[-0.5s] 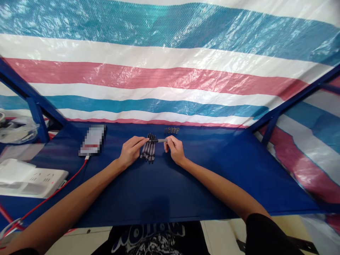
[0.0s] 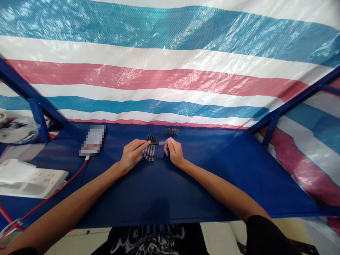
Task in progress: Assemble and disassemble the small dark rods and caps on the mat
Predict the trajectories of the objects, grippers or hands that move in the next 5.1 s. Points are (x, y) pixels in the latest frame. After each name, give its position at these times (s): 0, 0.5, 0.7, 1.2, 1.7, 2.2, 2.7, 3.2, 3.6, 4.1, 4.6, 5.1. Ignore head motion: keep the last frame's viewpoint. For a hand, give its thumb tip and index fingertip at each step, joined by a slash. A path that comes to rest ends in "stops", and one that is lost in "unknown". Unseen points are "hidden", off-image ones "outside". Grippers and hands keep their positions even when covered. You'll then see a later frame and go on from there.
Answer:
right hand: (168, 139)/(167, 148) (168, 139)/(166, 140) (166, 141)/(166, 141) (166, 141)/(166, 142) (165, 140)/(164, 143) (166, 142)/(164, 144) (168, 143)/(164, 144) (167, 145)/(164, 144) (165, 145)/(163, 145) (164, 146)/(162, 146) (164, 146)/(162, 146) (160, 146)/(158, 143)

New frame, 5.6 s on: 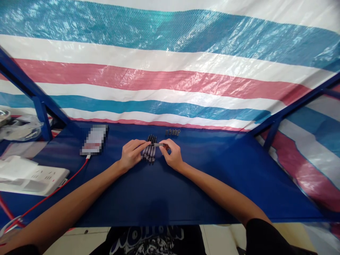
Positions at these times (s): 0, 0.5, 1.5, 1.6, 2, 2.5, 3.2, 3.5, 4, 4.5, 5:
left hand: (140, 146)/(151, 143) (148, 146)/(151, 144) (147, 148)/(151, 147) (147, 148)/(151, 147) (148, 148)/(153, 148) (149, 148)/(154, 149) (149, 147)/(154, 147) (151, 147)/(155, 149) (147, 146)/(150, 146) (145, 146)/(149, 146) (144, 145)/(148, 145)
right hand: (161, 146)/(159, 145) (158, 147)/(157, 145) (157, 151)/(156, 150) (157, 151)/(157, 150) (157, 150)/(157, 151) (158, 150)/(157, 152) (160, 148)/(159, 149) (159, 150)/(159, 151) (156, 148)/(157, 148) stops

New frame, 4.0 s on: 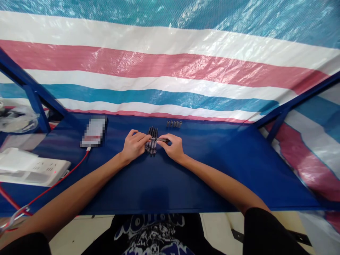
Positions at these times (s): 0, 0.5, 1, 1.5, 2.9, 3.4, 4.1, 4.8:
grey and black pen: (154, 139) (154, 139) (154, 138) (153, 138) (154, 139) (140, 130) (141, 135) (143, 141)
left hand: (148, 138)/(152, 138) (146, 138)/(150, 137) (145, 137)/(149, 137) (145, 137)/(149, 136) (151, 142)/(152, 139) (141, 131)/(139, 131) (142, 135)/(138, 140) (146, 135)/(143, 137)

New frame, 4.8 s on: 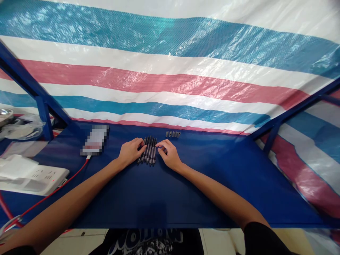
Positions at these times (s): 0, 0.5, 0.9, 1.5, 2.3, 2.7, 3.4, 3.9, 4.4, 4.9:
grey and black pen: (146, 150) (148, 151) (150, 152) (147, 149) (144, 148) (141, 142) (146, 141) (147, 145) (150, 145) (152, 145)
small dark pen cap: (167, 134) (167, 134) (167, 134) (167, 134) (167, 134) (167, 134) (165, 134) (166, 143) (164, 143) (163, 145)
left hand: (146, 145)/(142, 147) (149, 147)/(145, 148) (152, 150)/(149, 151) (147, 150)/(145, 150) (145, 148)/(140, 151) (143, 142)/(141, 146) (146, 142)/(147, 141) (148, 144)/(150, 142) (149, 146)/(151, 143) (150, 148)/(153, 146)
right hand: (160, 148)/(156, 147) (160, 148)/(156, 147) (160, 149)/(158, 147) (159, 150)/(157, 147) (160, 150)/(157, 148) (163, 146)/(159, 144) (166, 134)/(164, 134) (166, 144)/(167, 140) (166, 145)/(166, 141) (168, 145)/(165, 142)

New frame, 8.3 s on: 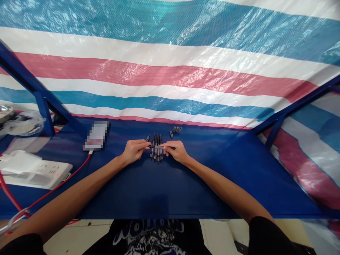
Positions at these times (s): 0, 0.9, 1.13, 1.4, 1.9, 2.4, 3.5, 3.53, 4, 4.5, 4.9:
left hand: (148, 146)/(152, 145) (153, 148)/(153, 144) (153, 148)/(153, 145) (153, 149)/(153, 145) (151, 146)/(152, 144) (154, 149)/(153, 145) (154, 149)/(153, 150) (154, 149)/(153, 150) (154, 150)/(154, 151) (149, 144)/(151, 144) (149, 145)/(150, 145)

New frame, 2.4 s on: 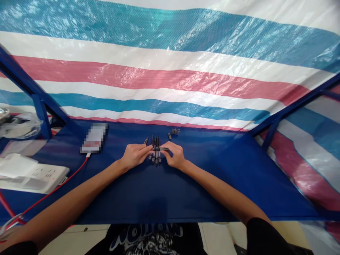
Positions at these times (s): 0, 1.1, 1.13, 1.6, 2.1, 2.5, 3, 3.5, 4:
left hand: (152, 151)/(152, 148) (153, 151)/(152, 152) (153, 151)/(152, 152) (153, 153)/(152, 153) (147, 146)/(149, 146) (148, 148)/(149, 148) (149, 146)/(150, 146) (151, 143)/(152, 145) (151, 144)/(152, 145)

